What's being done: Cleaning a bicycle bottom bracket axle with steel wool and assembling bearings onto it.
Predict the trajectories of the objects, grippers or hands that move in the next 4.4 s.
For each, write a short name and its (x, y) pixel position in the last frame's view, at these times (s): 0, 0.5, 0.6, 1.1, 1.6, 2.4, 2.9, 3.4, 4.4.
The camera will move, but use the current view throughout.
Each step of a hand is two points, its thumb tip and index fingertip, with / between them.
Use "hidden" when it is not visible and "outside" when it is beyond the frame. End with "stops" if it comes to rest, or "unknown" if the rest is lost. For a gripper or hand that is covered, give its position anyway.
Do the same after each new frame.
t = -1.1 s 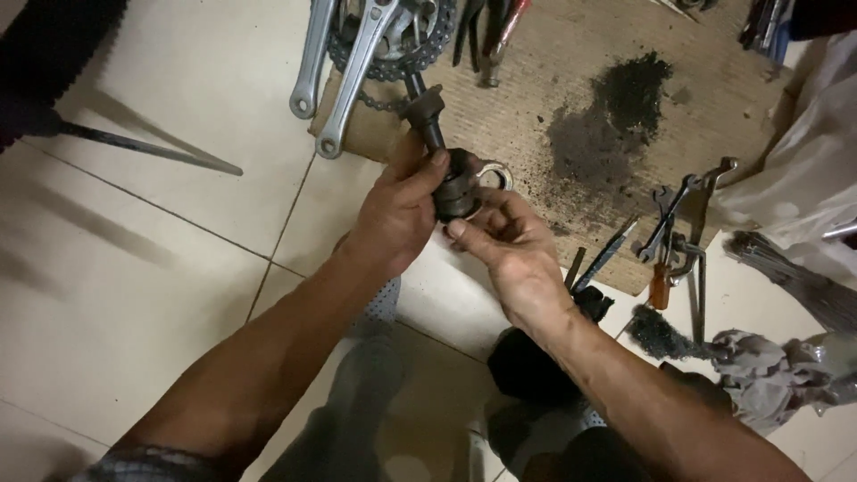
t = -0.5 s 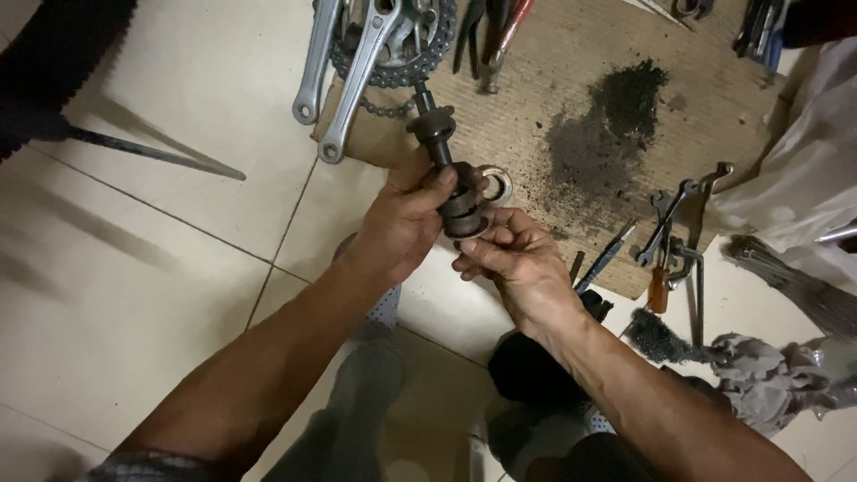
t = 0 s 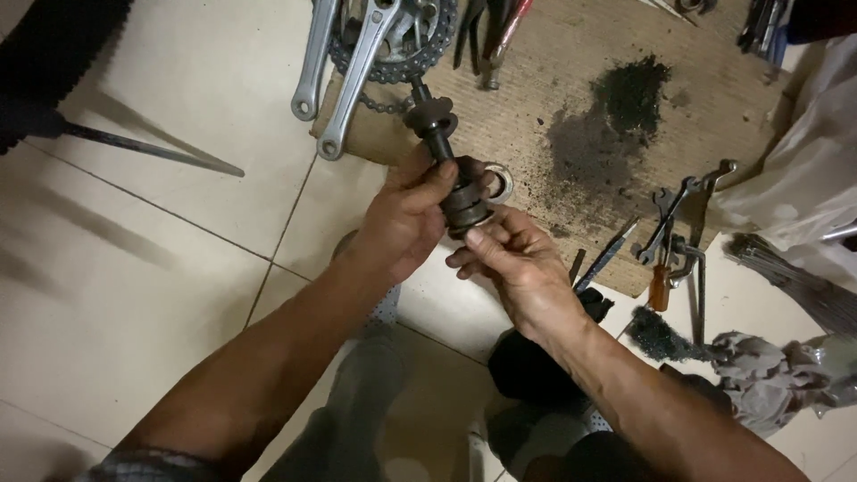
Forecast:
bottom bracket axle with cups and lockring: (446, 161) (442, 157) (443, 158) (448, 154) (455, 164) (482, 186) (469, 175) (471, 177) (486, 180)
metal socket tool: hidden hidden hidden hidden hidden (543, 251) (534, 251) (546, 267) (529, 262)
left hand: (459, 159)/(470, 148) (452, 157)/(465, 135) (449, 153)/(469, 136) (455, 158)/(471, 134) (473, 127)/(491, 134) (486, 168)/(498, 160) (471, 158)/(490, 152) (472, 157)/(486, 159) (480, 162)/(497, 168)
right hand: (471, 233)/(469, 218) (484, 229)/(462, 233) (479, 227)/(457, 235) (482, 234)/(465, 242) (510, 254)/(507, 260) (549, 261)/(556, 251) (531, 276)/(549, 251) (558, 260)/(542, 263) (532, 265)/(524, 256)

